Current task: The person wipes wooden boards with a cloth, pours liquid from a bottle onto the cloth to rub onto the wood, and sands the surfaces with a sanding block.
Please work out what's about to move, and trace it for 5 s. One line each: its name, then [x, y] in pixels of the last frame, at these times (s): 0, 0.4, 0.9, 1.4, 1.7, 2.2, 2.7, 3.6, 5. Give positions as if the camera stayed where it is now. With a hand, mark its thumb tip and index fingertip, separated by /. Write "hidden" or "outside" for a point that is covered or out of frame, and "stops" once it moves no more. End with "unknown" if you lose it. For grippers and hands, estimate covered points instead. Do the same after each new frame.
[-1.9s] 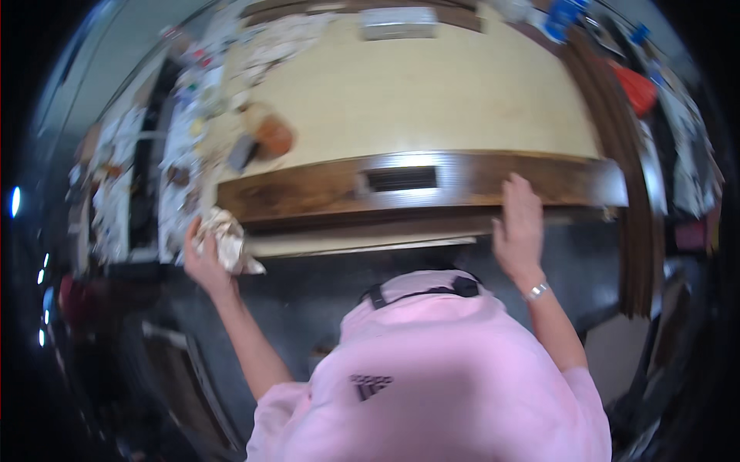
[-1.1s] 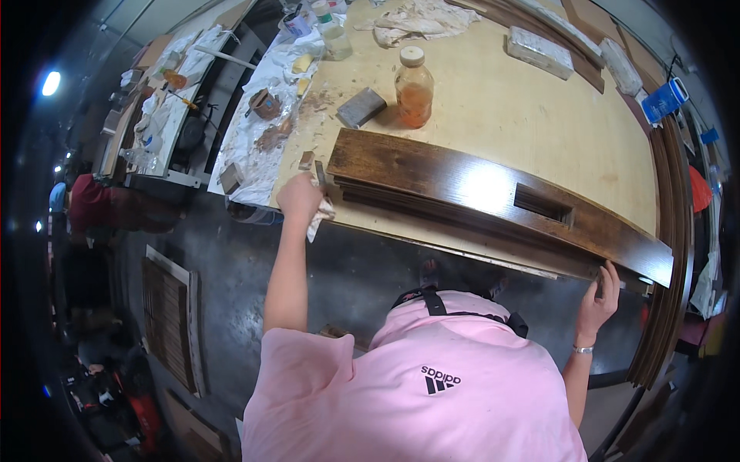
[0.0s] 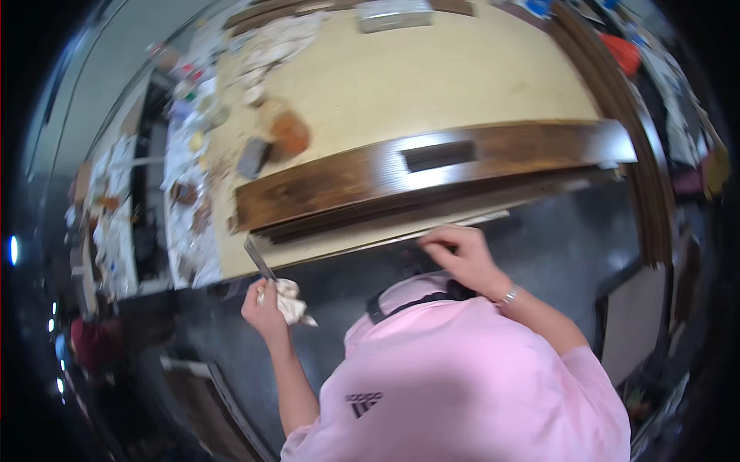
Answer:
crumpled stained white cloth: [290, 303] [405, 228] [357, 170] [352, 167] [352, 169] [354, 170] [363, 165] [296, 281] [266, 198]
thin metal scraper blade: [259, 259] [520, 165] [626, 164] [622, 158] hidden hidden hidden [276, 225] hidden
small folded sandpaper piece: [231, 224] [231, 224] [231, 224] [231, 224] [231, 224] [231, 224] [231, 224] [231, 224] [245, 144]
left hand: [271, 282]/[270, 279] [401, 189]/[402, 187] [353, 133]/[352, 136] [347, 134]/[348, 138] [346, 133]/[346, 137] [348, 133]/[348, 136] [357, 128]/[356, 130] [290, 250]/[283, 247] [250, 159]/[243, 148]
right hand: [429, 248]/[424, 243] [514, 182]/[510, 184] [635, 166]/[637, 166] [622, 168]/[621, 171] [597, 170]/[593, 172] [568, 180]/[566, 183] [496, 205]/[499, 206] [298, 240]/[294, 233] [499, 202]/[528, 164]

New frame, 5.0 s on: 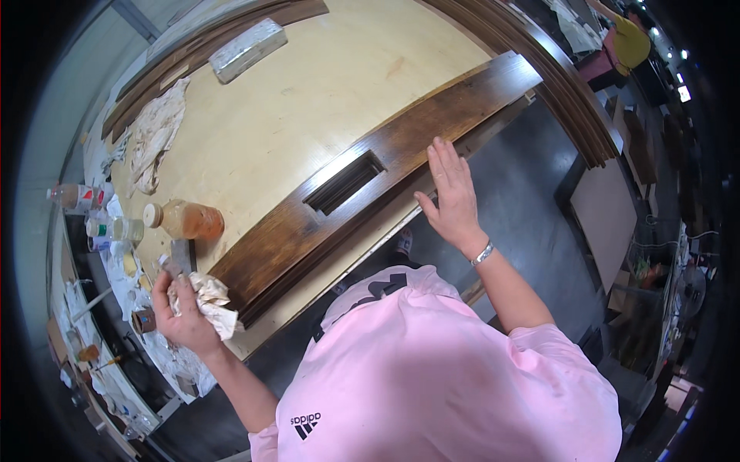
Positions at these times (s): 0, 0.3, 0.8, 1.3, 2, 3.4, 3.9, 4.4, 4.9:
crumpled stained white cloth: [213, 304] [362, 280] [304, 214] [306, 210] [301, 215] [304, 213] [305, 214] [307, 210] [313, 206]
small folded sandpaper piece: [169, 266] [369, 217] [454, 160] [484, 135] [513, 105] [492, 127] [488, 133] [420, 186] [396, 224]
left hand: [180, 278]/[170, 269] [364, 244]/[354, 219] [292, 178]/[289, 172] [293, 174]/[291, 170] [288, 181]/[285, 177] [290, 177]/[288, 173] [290, 178]/[288, 174] [296, 176]/[292, 173] [299, 171]/[295, 169]
right hand: [421, 195]/[432, 148] [376, 229]/[363, 205] [445, 169]/[455, 148] [477, 140]/[483, 125] [513, 110]/[511, 99] [480, 130]/[485, 123] [483, 136]/[487, 123] [417, 196]/[414, 183] [396, 229]/[391, 217]

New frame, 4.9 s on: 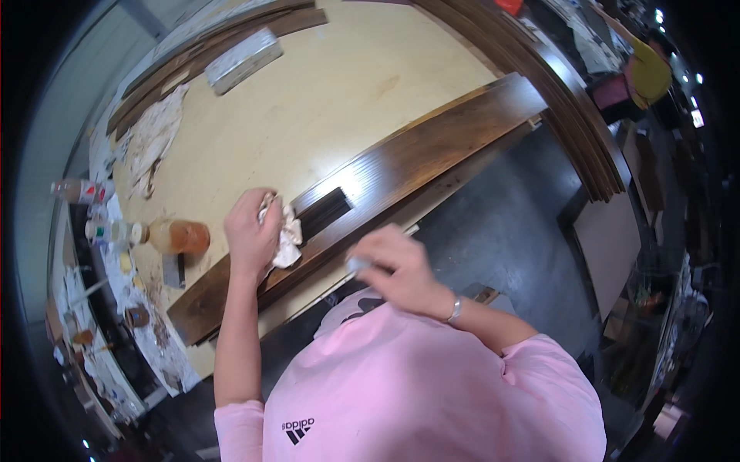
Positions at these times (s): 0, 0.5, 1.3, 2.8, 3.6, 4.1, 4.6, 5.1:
crumpled stained white cloth: [286, 234] [280, 336] [263, 315] [492, 115] [463, 112] [434, 152] [514, 122] [526, 103]
small folded sandpaper piece: [358, 266] [262, 284] [184, 340] stops
left hand: [273, 200]/[270, 197] [258, 302]/[240, 295] [269, 301]/[225, 277] [241, 247]/[235, 241] [241, 247]/[236, 243] [239, 249]/[233, 243] [239, 250]/[230, 247] [232, 248]/[223, 247]
right hand: [362, 266]/[357, 255] [306, 283]/[292, 257] [264, 273]/[255, 248] [491, 110]/[492, 107] [449, 131]/[469, 103] [435, 162]/[436, 152] [471, 117]/[466, 111] [489, 93]/[483, 91]

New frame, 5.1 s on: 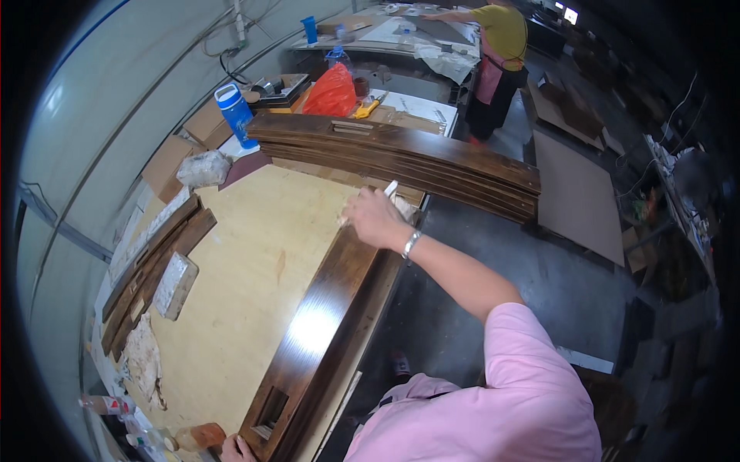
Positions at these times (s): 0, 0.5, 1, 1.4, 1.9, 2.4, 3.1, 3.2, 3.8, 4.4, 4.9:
crumpled stained white cloth: [397, 202] [342, 312] [235, 453] [229, 455] outside [276, 446] [276, 364] [274, 365] [272, 348] outside outside
dark slotted wooden board: [287, 375] [287, 375] [287, 375] [287, 375] [295, 397] [261, 210] [364, 121] [361, 125] [349, 127] [321, 118] [321, 118]
left hand: [239, 435]/[234, 435] [236, 434]/[235, 435] [236, 458]/[211, 445] outside outside [284, 451]/[266, 443] [283, 372]/[271, 364] [281, 372]/[270, 365] [279, 353]/[260, 348] outside outside
right hand: [358, 221]/[354, 222] [307, 339]/[299, 343] [310, 394]/[264, 353] [325, 366]/[276, 337] [327, 360]/[303, 367] [324, 177]/[316, 153] [387, 122]/[393, 121] [387, 123]/[392, 120] [383, 132]/[378, 112] [307, 213]/[297, 205] [213, 429]/[185, 403]

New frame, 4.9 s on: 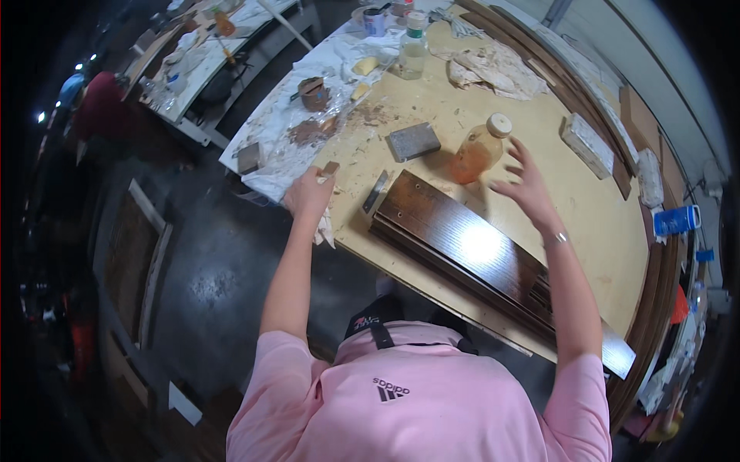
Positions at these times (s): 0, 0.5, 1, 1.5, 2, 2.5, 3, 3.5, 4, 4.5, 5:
crumpled stained white cloth: [324, 226] [322, 248] [396, 256] [431, 299] [435, 299] [437, 293] [455, 274] [474, 253] [492, 231] [470, 225] [449, 206]
dark slotted wooden board with knots: [526, 281] [526, 281] [526, 281] [526, 281] [511, 270] [523, 268] [514, 257] [521, 269] [525, 283] [536, 296] [535, 299]
small folded sandpaper piece: [330, 169] [326, 192] [419, 182] [396, 176] [410, 167] [432, 175] [475, 192] [546, 247] [561, 272] [618, 336] [638, 358]
plastic bottle of orange liquid: [479, 151] [482, 104] [474, 103] stops
left hand: [334, 178]/[319, 171] [326, 205]/[317, 194] [412, 237]/[405, 210] [441, 291]/[443, 238] [441, 290]/[444, 235] [440, 285]/[442, 229] [448, 280]/[454, 228] [446, 283]/[452, 231] [479, 241]/[492, 220] [457, 231]/[474, 211] [441, 216]/[451, 197]
right hand: [491, 183]/[509, 143] [479, 99]/[499, 84] [418, 191]/[415, 176] [403, 183]/[398, 175] [413, 175]/[413, 172] [425, 179]/[440, 178] [464, 188]/[478, 198] [540, 241]/[549, 254] [556, 273]/[562, 277] [613, 332]/[614, 336] [635, 355]/[635, 359]

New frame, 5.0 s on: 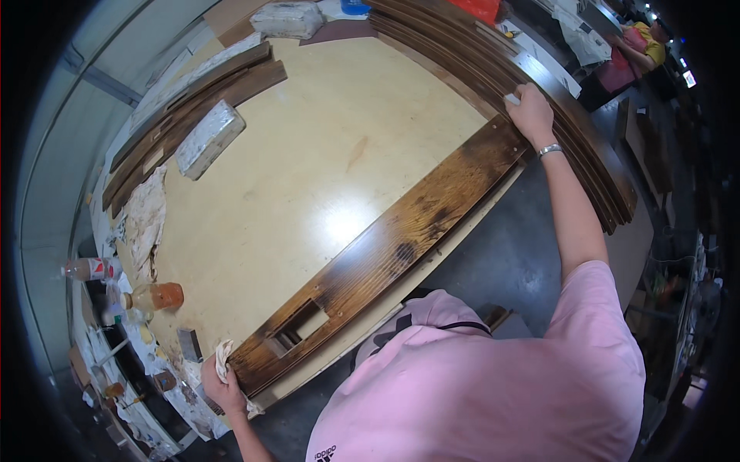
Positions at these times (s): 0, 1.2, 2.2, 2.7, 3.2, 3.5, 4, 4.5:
crumpled stained white cloth: [224, 359] [213, 359] [212, 366] [240, 442] [202, 386] [247, 379] [244, 373] [241, 365]
dark slotted wooden board with knots: [321, 303] [321, 288] [276, 371] [235, 415] [235, 415] [248, 421] [250, 419] [260, 412]
small folded sandpaper piece: [511, 100] [519, 157] [316, 340] [272, 374] [239, 398] [271, 377] [337, 310] hidden
left hand: [229, 370]/[218, 356] [214, 367]/[207, 357] [215, 371]/[199, 364] [233, 441]/[226, 436] [198, 381]/[185, 370] [226, 353]/[223, 351] [222, 349]/[218, 347] [220, 341]/[217, 339]
right hand: [505, 100]/[514, 98] [515, 162]/[519, 152] [328, 341]/[315, 336] [233, 416]/[229, 414] [249, 399]/[235, 398] [276, 378]/[264, 375] [330, 319]/[328, 300] unknown

